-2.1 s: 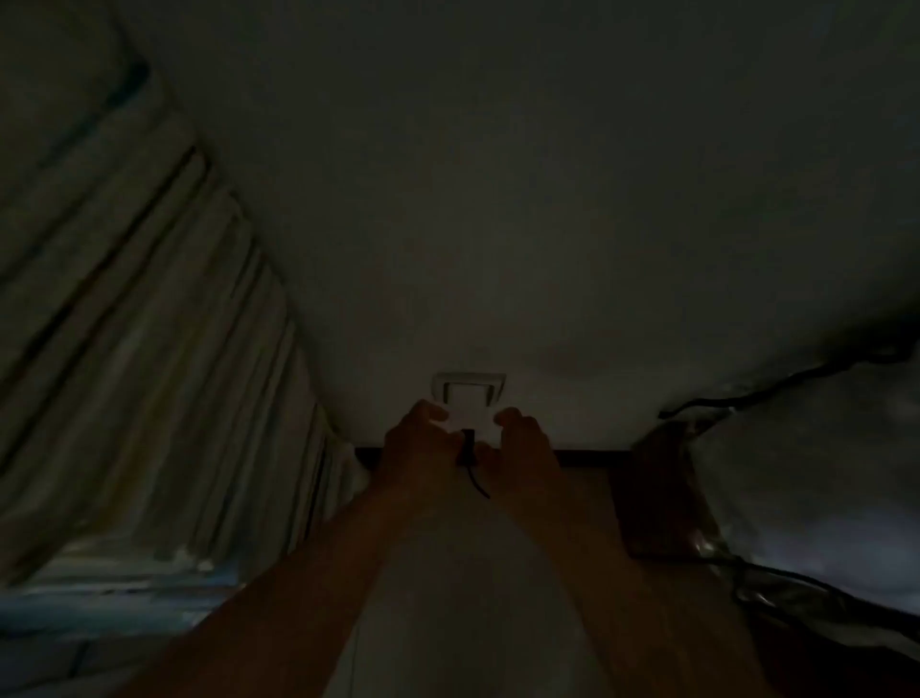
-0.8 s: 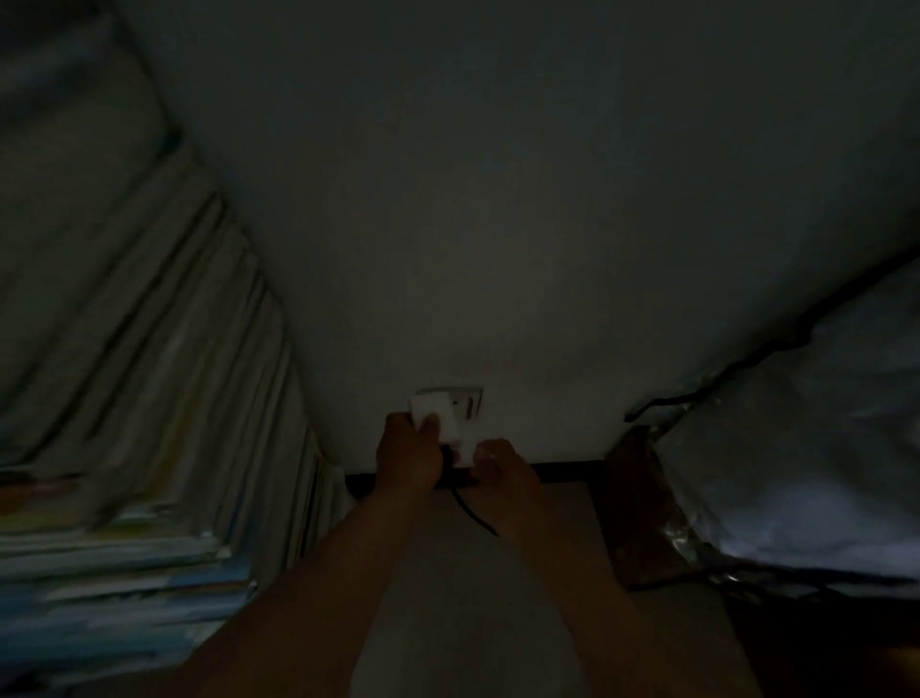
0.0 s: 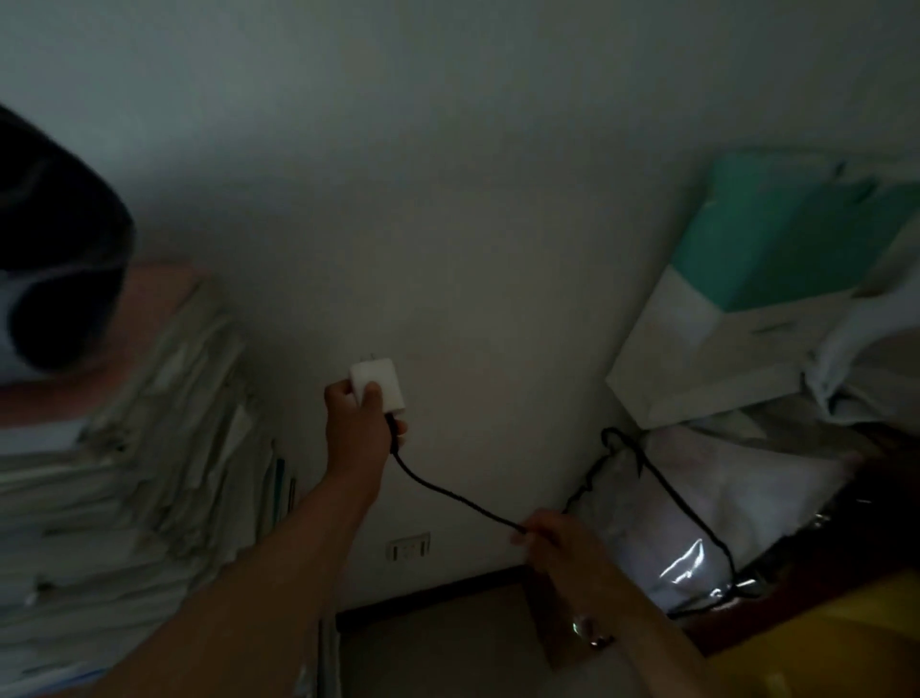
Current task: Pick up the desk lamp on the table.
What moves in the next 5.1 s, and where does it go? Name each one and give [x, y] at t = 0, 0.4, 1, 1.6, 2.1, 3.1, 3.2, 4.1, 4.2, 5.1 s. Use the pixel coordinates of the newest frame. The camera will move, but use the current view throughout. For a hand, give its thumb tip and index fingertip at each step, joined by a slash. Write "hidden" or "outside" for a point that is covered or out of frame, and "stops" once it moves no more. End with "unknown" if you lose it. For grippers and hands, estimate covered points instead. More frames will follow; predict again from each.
white USB charger: [378, 386] [420, 342] [683, 394] outside [896, 252] outside outside outside outside outside
black charging cable: [460, 499] [536, 481] [760, 497] outside outside outside outside outside outside outside
left hand: [368, 383]/[361, 377] [406, 327]/[409, 322] [753, 446]/[705, 410] outside outside outside outside outside outside outside
right hand: [530, 540]/[512, 551] [638, 467]/[630, 471] [816, 422]/[778, 423] outside outside outside outside outside outside outside

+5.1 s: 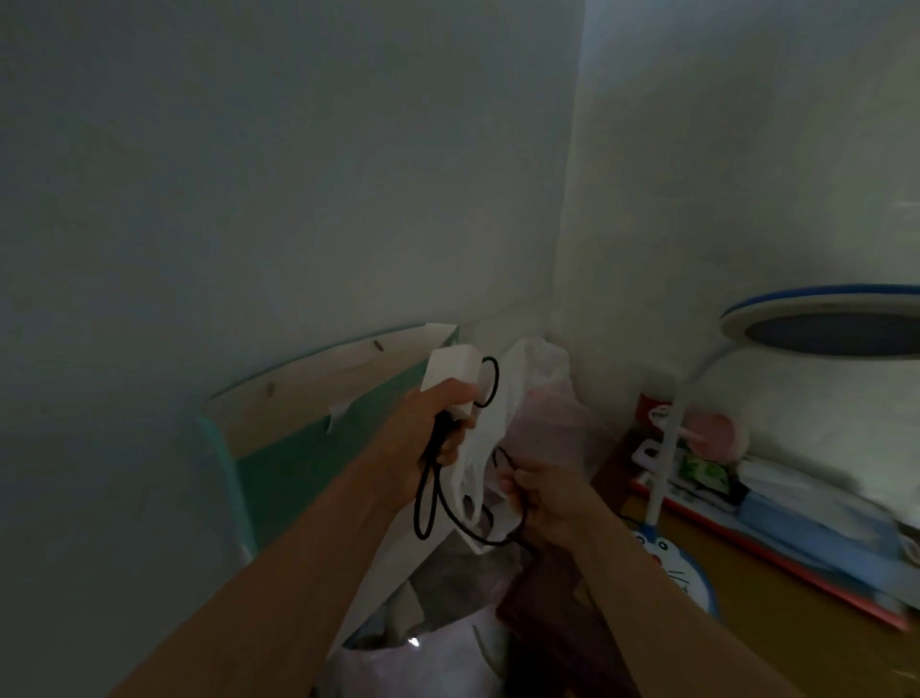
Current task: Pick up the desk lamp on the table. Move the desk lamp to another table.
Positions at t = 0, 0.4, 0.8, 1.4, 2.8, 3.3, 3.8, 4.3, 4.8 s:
white USB charger: [451, 374] [503, 410] [560, 400] [591, 410] [805, 522] hidden hidden hidden hidden
black charging cable: [443, 501] [507, 510] [564, 516] [602, 489] [780, 667] hidden hidden hidden hidden
blue and white Doraemon desk lamp: [671, 432] [671, 432] [671, 432] [666, 445] outside hidden hidden hidden hidden
left hand: [476, 393]/[467, 409] [535, 426]/[538, 427] [583, 410]/[592, 418] [622, 422]/[611, 417] [873, 553]/[839, 527] unknown
right hand: [513, 479]/[495, 467] [570, 459]/[560, 438] [600, 508]/[589, 491] [673, 420]/[670, 431] outside unknown

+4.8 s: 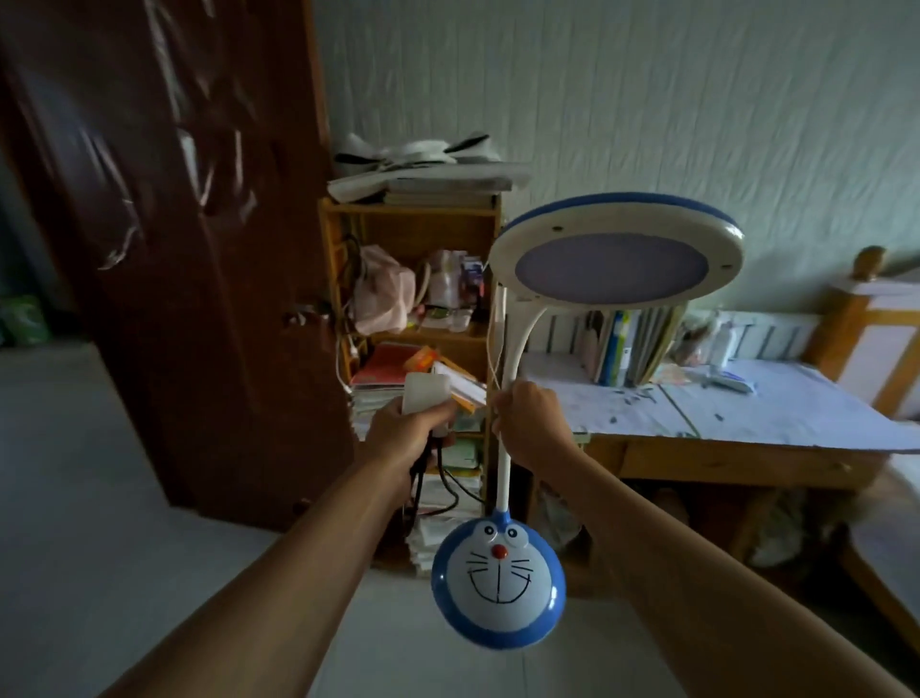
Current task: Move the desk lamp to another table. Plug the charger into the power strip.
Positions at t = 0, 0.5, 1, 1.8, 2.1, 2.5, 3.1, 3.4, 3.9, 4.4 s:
white USB charger: [425, 396] [527, 330] [552, 302] [543, 286] [539, 293] [534, 303] [533, 308] [533, 309] [534, 296] [534, 269]
black charging cable: [436, 482] [527, 391] [563, 340] [555, 309] [550, 314] [546, 321] [544, 324] [548, 322] [550, 318] [551, 305]
blue and white Doraemon desk lamp: [506, 403] [584, 332] [595, 305] [575, 288] [566, 296] [557, 304] stops
left hand: [456, 401]/[443, 396] [550, 331]/[536, 332] [568, 303]/[558, 305] [557, 285]/[546, 290] [552, 292]/[541, 296] [546, 304]/[535, 305] [545, 309]/[533, 309] [545, 312]/[535, 309] [542, 301]/[537, 298] [548, 272]/[538, 275]
right hand: [500, 392]/[501, 406] [577, 322]/[577, 335] [590, 295]/[589, 307] [573, 287]/[570, 291] [564, 292]/[560, 298] [549, 300]/[550, 303] [547, 307]/[544, 311] [549, 309]/[549, 313] [548, 307]/[543, 308] [541, 297]/[537, 298]

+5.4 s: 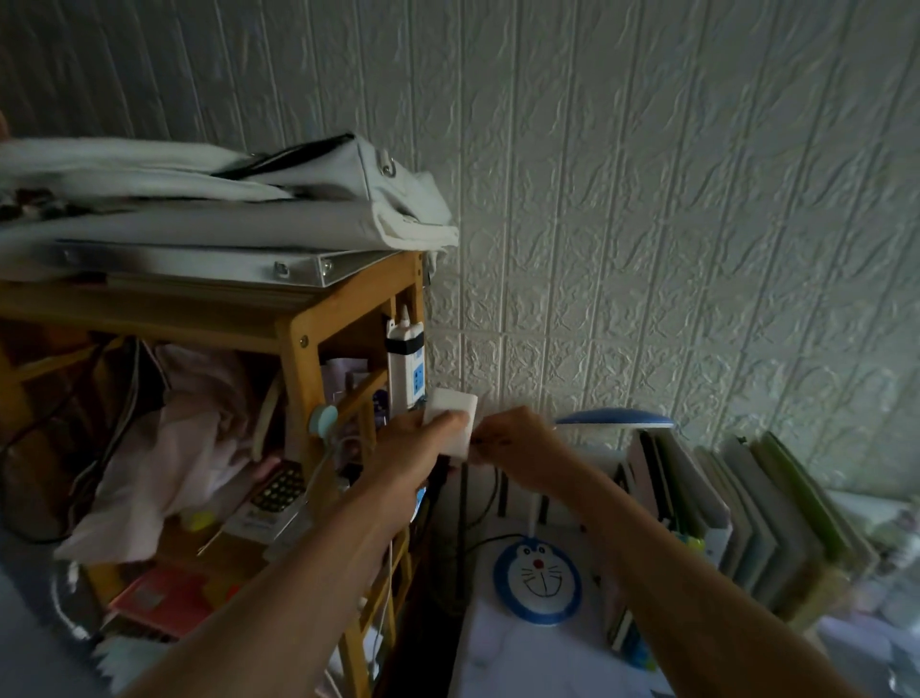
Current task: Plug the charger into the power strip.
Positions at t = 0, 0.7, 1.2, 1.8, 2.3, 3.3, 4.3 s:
white USB charger: [451, 419] [450, 400] [458, 389] [450, 384] [450, 383] [433, 382] [453, 384]
black charging cable: [489, 501] [511, 475] [543, 451] [541, 450] [539, 453] [530, 461] [533, 458]
left hand: [463, 413]/[458, 412] [466, 388]/[454, 383] [447, 397]/[439, 388] [427, 401]/[417, 384] [428, 397]/[413, 382] [426, 399]/[412, 379] [456, 387]/[455, 361]
right hand: [470, 448]/[463, 445] [462, 418]/[457, 397] [472, 380]/[466, 384] [458, 373]/[455, 364] [458, 377]/[451, 365] [443, 380]/[442, 368] [471, 385]/[473, 386]

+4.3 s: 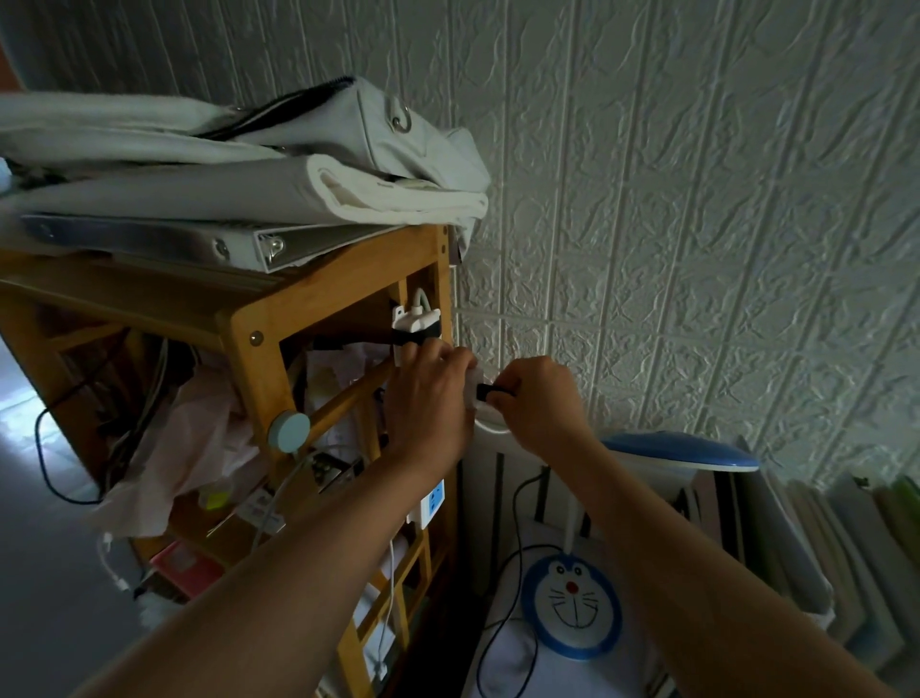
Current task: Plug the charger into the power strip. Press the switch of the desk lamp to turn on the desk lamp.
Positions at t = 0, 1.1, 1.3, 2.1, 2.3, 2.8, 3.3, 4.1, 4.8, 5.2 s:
black charging cable: [517, 533] [510, 566] [510, 566] [510, 566] [510, 566] [510, 566] [510, 566] [465, 551] [479, 517] [501, 491]
left hand: [471, 391]/[473, 358] [464, 392]/[469, 362] [471, 395]/[469, 360] [533, 547]/[522, 452] [547, 583]/[534, 491] [539, 651]/[537, 573] [527, 644]/[529, 577] [445, 615]/[455, 567] [446, 619]/[460, 568] [442, 647]/[465, 589]
right hand: [491, 388]/[494, 389] [500, 424]/[527, 377] [506, 426]/[535, 378] [540, 543]/[584, 480] [562, 580]/[606, 514] [576, 653]/[607, 585] [571, 645]/[582, 573] [483, 678]/[497, 608] [481, 645]/[476, 588] [501, 664]/[496, 602]

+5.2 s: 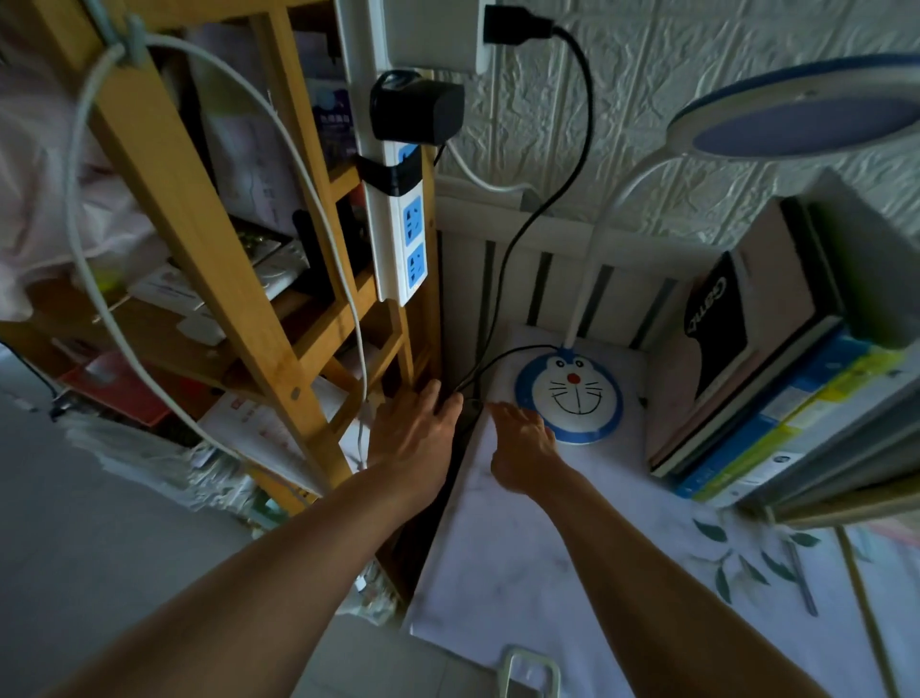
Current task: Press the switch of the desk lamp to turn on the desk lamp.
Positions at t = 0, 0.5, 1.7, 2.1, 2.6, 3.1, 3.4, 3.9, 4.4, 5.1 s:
left hand: [434, 437]/[457, 379] [505, 452]/[511, 379] [545, 423]/[549, 361] [543, 422]/[545, 359] [541, 425]/[544, 361] [541, 423]/[547, 366] [535, 423]/[542, 360] [534, 433]/[538, 362] [541, 429]/[542, 365] [541, 438]/[545, 371]
right hand: [499, 452]/[491, 396] [546, 455]/[554, 388] [570, 423]/[571, 362] [567, 425]/[570, 360] [570, 429]/[571, 363] [575, 430]/[576, 364] [577, 415]/[574, 362] [572, 434]/[576, 363] [574, 427]/[573, 368] [567, 450]/[583, 367]

